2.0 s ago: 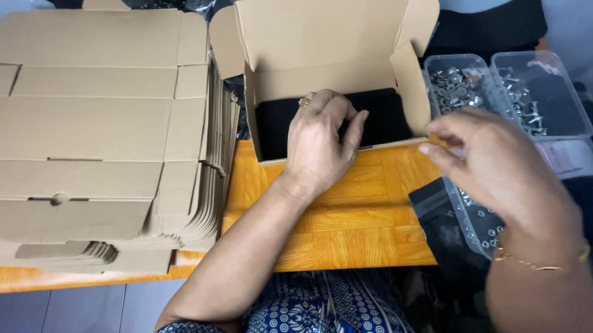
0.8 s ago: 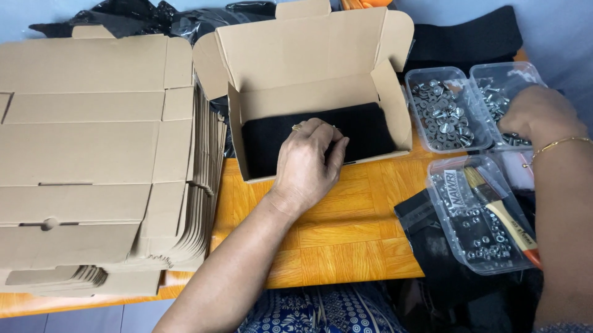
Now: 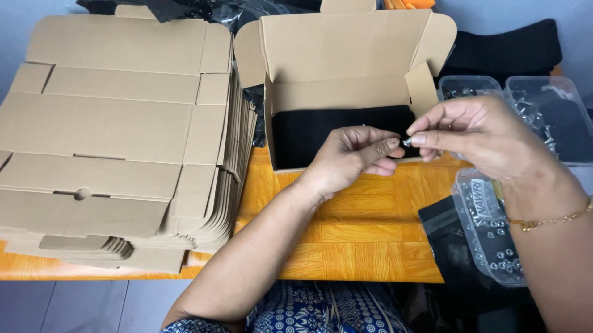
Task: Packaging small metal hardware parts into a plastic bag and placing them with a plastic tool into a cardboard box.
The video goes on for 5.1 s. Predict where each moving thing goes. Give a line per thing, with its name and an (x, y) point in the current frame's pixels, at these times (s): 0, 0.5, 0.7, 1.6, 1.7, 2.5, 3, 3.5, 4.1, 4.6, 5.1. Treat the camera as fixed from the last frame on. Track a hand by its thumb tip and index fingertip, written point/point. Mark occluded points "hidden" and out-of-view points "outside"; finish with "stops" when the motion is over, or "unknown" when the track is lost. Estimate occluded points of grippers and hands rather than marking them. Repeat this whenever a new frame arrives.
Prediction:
small silver bolt: (408, 142) (397, 138) (396, 138) (397, 140) (399, 141) (396, 143) (392, 138) (391, 148) (379, 144) stops
flat silver washer: hidden hidden hidden (469, 120) (460, 111) (399, 139) (392, 136) (391, 147) (380, 145) stops
left hand: (393, 145)/(399, 139) (392, 142)/(395, 139) (390, 143)/(394, 139) (390, 144)/(394, 141) (392, 147)/(394, 141) (391, 147)/(394, 138) (387, 141)/(390, 133) (388, 145)/(391, 127) (376, 139)/(385, 136) stops
right hand: (417, 147)/(407, 131) (456, 99)/(453, 93) (468, 120)/(469, 117) (472, 124)/(474, 119) (464, 112)/(462, 106) (405, 142)/(397, 127) (395, 153)/(392, 128) (394, 153)/(391, 140) (445, 176)/(443, 156) (494, 229)/(493, 219) (476, 223)/(476, 206)

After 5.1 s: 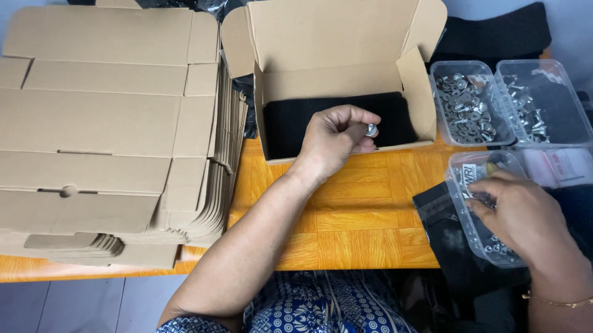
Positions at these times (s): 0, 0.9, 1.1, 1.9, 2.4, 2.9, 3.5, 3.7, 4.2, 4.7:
small silver bolt: (371, 130) (371, 129) (371, 129) (371, 129) (371, 129) (374, 128) (393, 143) (390, 143) hidden hidden
flat silver washer: (372, 131) (372, 131) (371, 131) (371, 131) (371, 131) (374, 130) (392, 142) (389, 143) hidden hidden
small silver hex nut: hidden hidden hidden hidden hidden (477, 180) (394, 143) (389, 144) (390, 147) (391, 151)
left hand: (366, 125)/(377, 121) (366, 124)/(378, 121) (366, 125)/(377, 121) (365, 124)/(377, 121) (366, 124)/(378, 121) (369, 123)/(376, 119) (386, 143)/(396, 137) (382, 141)/(393, 133) (382, 143)/(394, 139) (381, 146)/(391, 146)
right hand: (470, 206)/(471, 189) (493, 205)/(486, 203) (481, 205)/(474, 193) (468, 199)/(467, 183) (460, 199)/(457, 182) (479, 183)/(481, 171) (394, 143)/(397, 134) (391, 143)/(391, 137) (393, 154)/(391, 149) (390, 155)/(391, 149)

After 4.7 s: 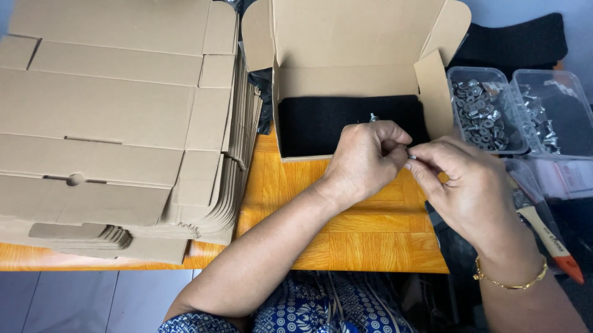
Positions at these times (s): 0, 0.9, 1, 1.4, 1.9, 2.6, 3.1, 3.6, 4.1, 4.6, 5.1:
left hand: (400, 151)/(410, 151) (395, 144)/(409, 139) (394, 145)/(408, 140) (392, 143)/(406, 139) (401, 148)/(410, 147) (397, 147)/(408, 146) (398, 147)/(406, 145) stops
right hand: (410, 160)/(412, 154) (413, 158)/(407, 142) (411, 158)/(407, 143) (408, 156)/(414, 161) (416, 156)/(409, 147) (410, 156)/(416, 153) (412, 156)/(418, 156) (408, 157)/(414, 135) (413, 156)/(410, 145) (411, 154)/(419, 155) (412, 150)/(423, 153)

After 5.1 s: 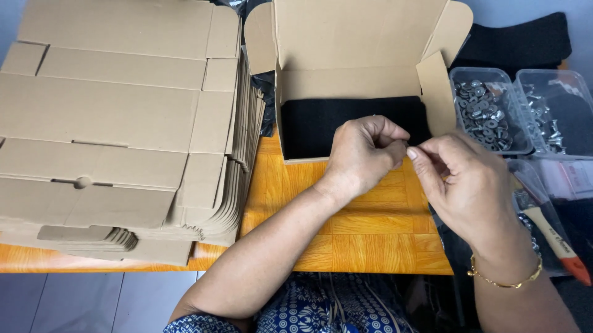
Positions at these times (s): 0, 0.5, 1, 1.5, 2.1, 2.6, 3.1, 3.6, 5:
right hand: (414, 152)/(425, 154) (412, 156)/(419, 147) (419, 164)/(415, 150) (413, 163)/(409, 141) (414, 157)/(416, 152) (412, 155)/(421, 134) (412, 165)/(411, 141) (411, 162)/(417, 132) (408, 162)/(410, 144)

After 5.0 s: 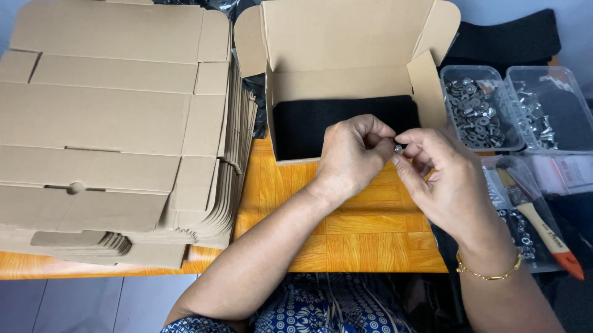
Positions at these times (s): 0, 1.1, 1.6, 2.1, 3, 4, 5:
right hand: (398, 160)/(399, 142) (405, 157)/(404, 152) (405, 150)/(414, 160) (401, 152)/(405, 149) (400, 157)/(399, 136) (403, 157)/(399, 147) (399, 155)/(407, 159)

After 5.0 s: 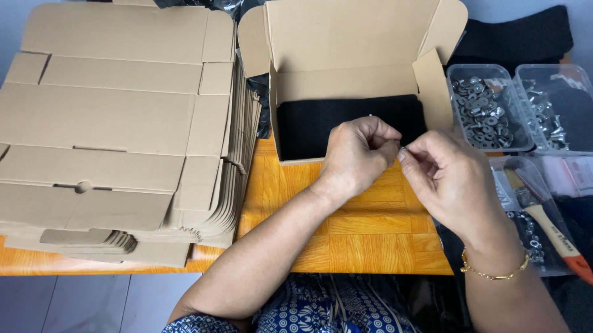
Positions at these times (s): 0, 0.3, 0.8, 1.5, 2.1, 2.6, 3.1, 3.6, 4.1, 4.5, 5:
left hand: (392, 143)/(399, 142) (389, 145)/(399, 143) (388, 142)/(398, 138) (395, 146)/(400, 138) (393, 143)/(396, 135) (390, 140)/(393, 133) (384, 139)/(389, 132) stops
right hand: (404, 156)/(413, 159) (405, 158)/(402, 146) (407, 158)/(403, 150) (401, 159)/(407, 159) (405, 152)/(406, 146) (402, 157)/(403, 137) (395, 149)/(395, 140) (393, 150)/(395, 146) (394, 140)/(395, 137) stops

